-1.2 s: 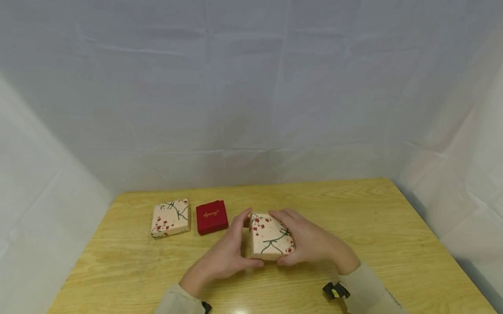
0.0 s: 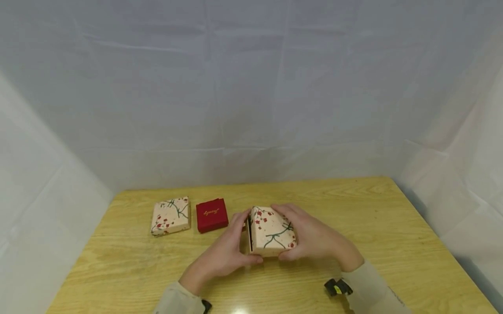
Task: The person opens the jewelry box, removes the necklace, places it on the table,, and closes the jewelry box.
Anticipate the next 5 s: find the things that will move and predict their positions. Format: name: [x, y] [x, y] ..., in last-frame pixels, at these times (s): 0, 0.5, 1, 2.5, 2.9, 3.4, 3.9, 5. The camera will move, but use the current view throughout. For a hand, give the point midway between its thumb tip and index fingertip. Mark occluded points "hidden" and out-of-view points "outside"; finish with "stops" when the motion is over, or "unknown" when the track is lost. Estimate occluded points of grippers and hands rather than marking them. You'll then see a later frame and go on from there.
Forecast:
floral jewelry box lid: [273, 229] [282, 219] [306, 207] [354, 242] [355, 242] [354, 240] stops
cream jewelry box base: [263, 251] [263, 236] [264, 235] [264, 239] [265, 238] [264, 239] [264, 245] [266, 253]
black velvet insert pad: hidden [259, 238] [264, 234] [264, 238] [265, 237] [264, 238] [264, 244] [266, 253]
silver necklace: hidden [256, 226] [264, 230] [265, 233] [265, 234] [265, 234] [264, 241] [266, 249]
left hand: [251, 229] [249, 230] [248, 232] [249, 235] [249, 235] [249, 235] [249, 241] [250, 251]
right hand: [267, 228] [277, 218] [297, 208] [347, 238] [348, 239] [347, 238] [333, 235] [289, 238]

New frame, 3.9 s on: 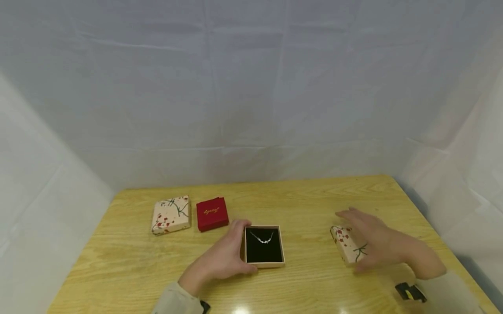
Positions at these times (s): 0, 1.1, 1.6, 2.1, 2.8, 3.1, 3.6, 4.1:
silver necklace: [264, 242] [266, 250] [266, 250] [266, 250] [266, 250] [266, 249] [266, 252] [266, 254]
left hand: [248, 241] [250, 251] stops
right hand: [333, 237] [289, 239] [271, 240] [268, 241] [272, 242] [272, 240] [273, 240] [269, 236]

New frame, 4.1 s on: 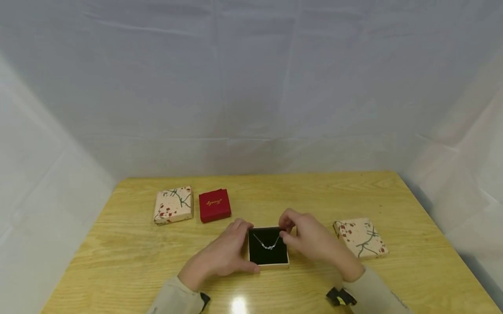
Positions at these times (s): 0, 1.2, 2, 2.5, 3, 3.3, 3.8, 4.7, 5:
cream jewelry box base: [268, 248] [269, 255] [269, 260] stops
black velvet insert pad: [268, 246] [269, 235] [268, 234] [266, 233] [265, 232] [265, 232] [266, 234] [269, 235] [270, 235]
silver necklace: [269, 247] [270, 234] [270, 234] [267, 230] [265, 229] [265, 228] [266, 230] [264, 218] [261, 217]
left hand: [251, 242] [251, 245] [251, 229] [250, 226] [249, 225] [250, 225] [252, 226] stops
right hand: [272, 228] [272, 218] [272, 217] [271, 215] [260, 230] [261, 231] [260, 231] [262, 216] [257, 212]

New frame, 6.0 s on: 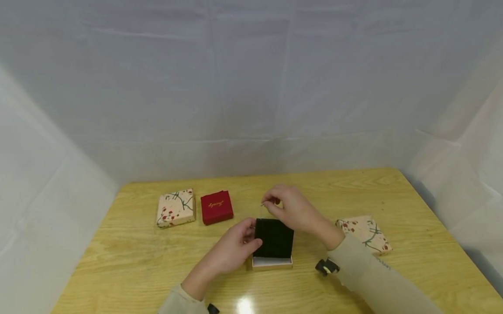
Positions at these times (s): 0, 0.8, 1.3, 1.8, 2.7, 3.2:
black velvet insert pad: [273, 238] [272, 237] [271, 237] [270, 238] [267, 234] [265, 230]
silver necklace: [263, 206] [276, 206] [283, 206] [284, 207] [286, 207] [290, 206]
left hand: [256, 229] [255, 229] [253, 227] [253, 227] [250, 225] [244, 220]
right hand: [256, 203] [270, 200] [278, 198] [281, 199] [283, 197] [287, 191]

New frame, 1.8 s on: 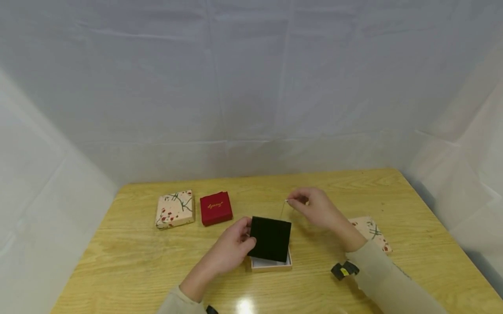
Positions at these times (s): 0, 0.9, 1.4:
left hand: [252, 228] [249, 226] [243, 221]
right hand: [280, 200] [282, 198] [287, 192]

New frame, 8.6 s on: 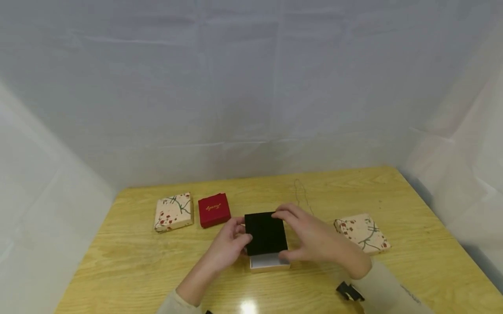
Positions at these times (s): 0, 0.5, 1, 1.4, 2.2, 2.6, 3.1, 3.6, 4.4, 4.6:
cream jewelry box base: [269, 260] [269, 260] [264, 253] [264, 252] [268, 250] stops
black velvet insert pad: [266, 233] [270, 238] [278, 243] [279, 244] [271, 247] stops
left hand: [243, 225] [244, 228] [245, 236] [250, 242] [253, 249] [253, 250] [253, 250] [252, 247] stops
right hand: [268, 231] [272, 235] [278, 239] [279, 240] [270, 245] [266, 247] [266, 248] [268, 248] [307, 229] [321, 230]

